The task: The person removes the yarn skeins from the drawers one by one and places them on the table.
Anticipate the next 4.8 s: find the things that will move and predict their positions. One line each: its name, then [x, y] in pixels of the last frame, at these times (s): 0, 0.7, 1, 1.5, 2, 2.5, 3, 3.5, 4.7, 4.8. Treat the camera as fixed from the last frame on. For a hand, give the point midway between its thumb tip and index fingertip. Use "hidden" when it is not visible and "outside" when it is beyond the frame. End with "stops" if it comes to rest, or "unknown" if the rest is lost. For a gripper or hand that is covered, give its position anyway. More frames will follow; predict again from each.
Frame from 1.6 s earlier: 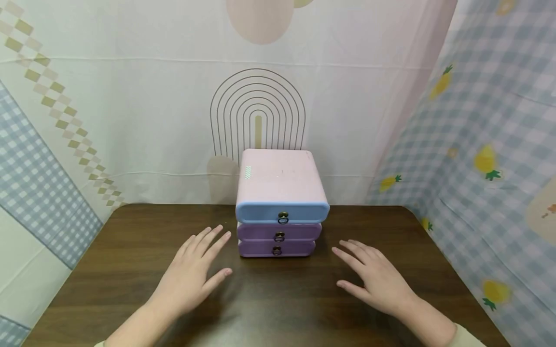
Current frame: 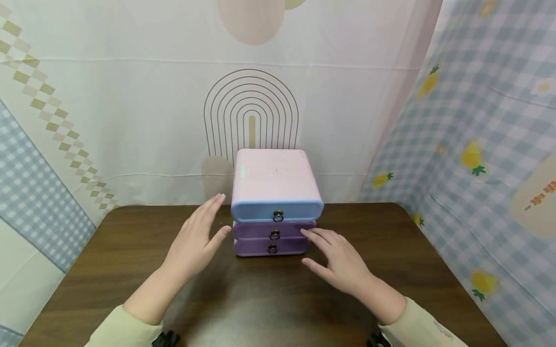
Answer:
light blue plastic drawer: [277, 210] [277, 210] [277, 210] [277, 210] [277, 210] [277, 210] [277, 210] [277, 210] [278, 222] [278, 223]
left hand: [230, 211] [233, 195] [233, 187] [235, 181] [241, 181] [243, 180] [244, 179] stops
right hand: [304, 245] [294, 233] [288, 231] [283, 229] [283, 226] [276, 226] [274, 224] [275, 223] [277, 236] [277, 238]

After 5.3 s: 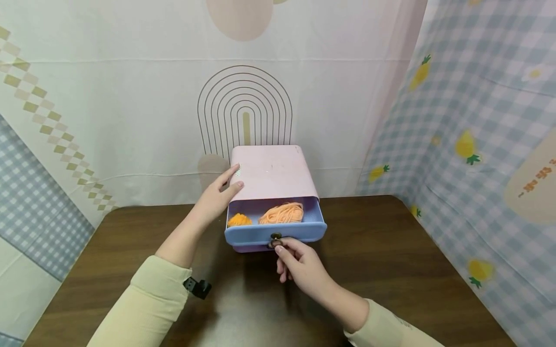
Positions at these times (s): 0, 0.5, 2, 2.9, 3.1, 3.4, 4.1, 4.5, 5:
peach yarn skein: [282, 215] [282, 215] [282, 215] [282, 215] [282, 215] [282, 215] [282, 215] [282, 229] [283, 224]
right hand: [275, 248] [276, 256] [282, 269] [295, 249] [298, 243] [302, 227] [290, 228] [288, 230] [293, 221]

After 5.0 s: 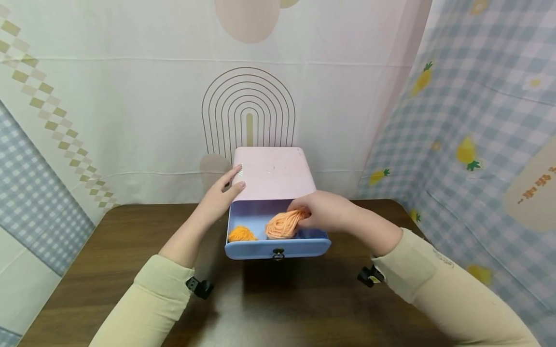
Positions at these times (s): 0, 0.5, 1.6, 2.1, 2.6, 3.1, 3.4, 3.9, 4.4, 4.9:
peach yarn skein: [285, 225] [294, 206] [346, 214] [346, 236] [348, 241] stops
right hand: [294, 222] [305, 205] [357, 215] [355, 236] [355, 239] [359, 226] [350, 214] [321, 208] [276, 224] [253, 231]

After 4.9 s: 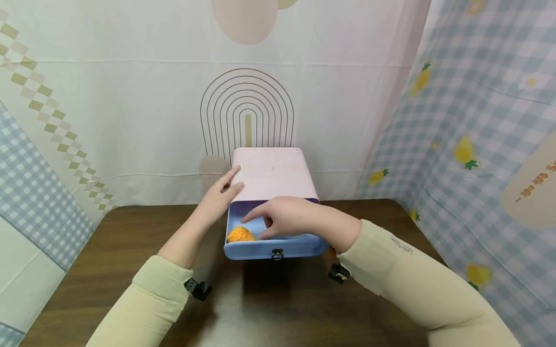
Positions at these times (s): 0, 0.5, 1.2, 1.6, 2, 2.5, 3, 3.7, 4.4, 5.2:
small orange yarn ball: [240, 235] [240, 235] [240, 236] [239, 235] [241, 235] [253, 226] [273, 202] [343, 194] [370, 224] [373, 238]
right hand: [252, 232] [246, 235] [243, 237] [244, 237] [246, 238] [257, 228] [278, 204] [345, 195] [373, 223] [375, 239]

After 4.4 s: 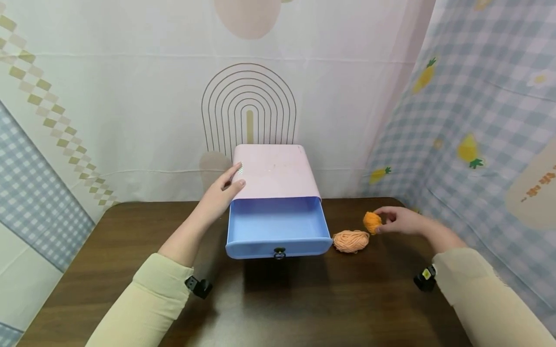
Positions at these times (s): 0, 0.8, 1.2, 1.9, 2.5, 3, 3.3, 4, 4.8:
small orange yarn ball: [373, 223] [375, 237] stops
right hand: [375, 222] [377, 237] [377, 236] [366, 236] [343, 260] [320, 275] [308, 275] [292, 274] [278, 266]

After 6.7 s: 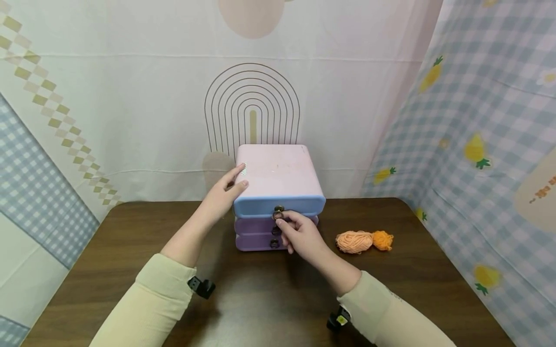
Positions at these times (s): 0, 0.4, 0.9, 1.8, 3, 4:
right hand: [277, 221] [277, 222] [281, 227] [286, 237] [278, 238] [274, 237]

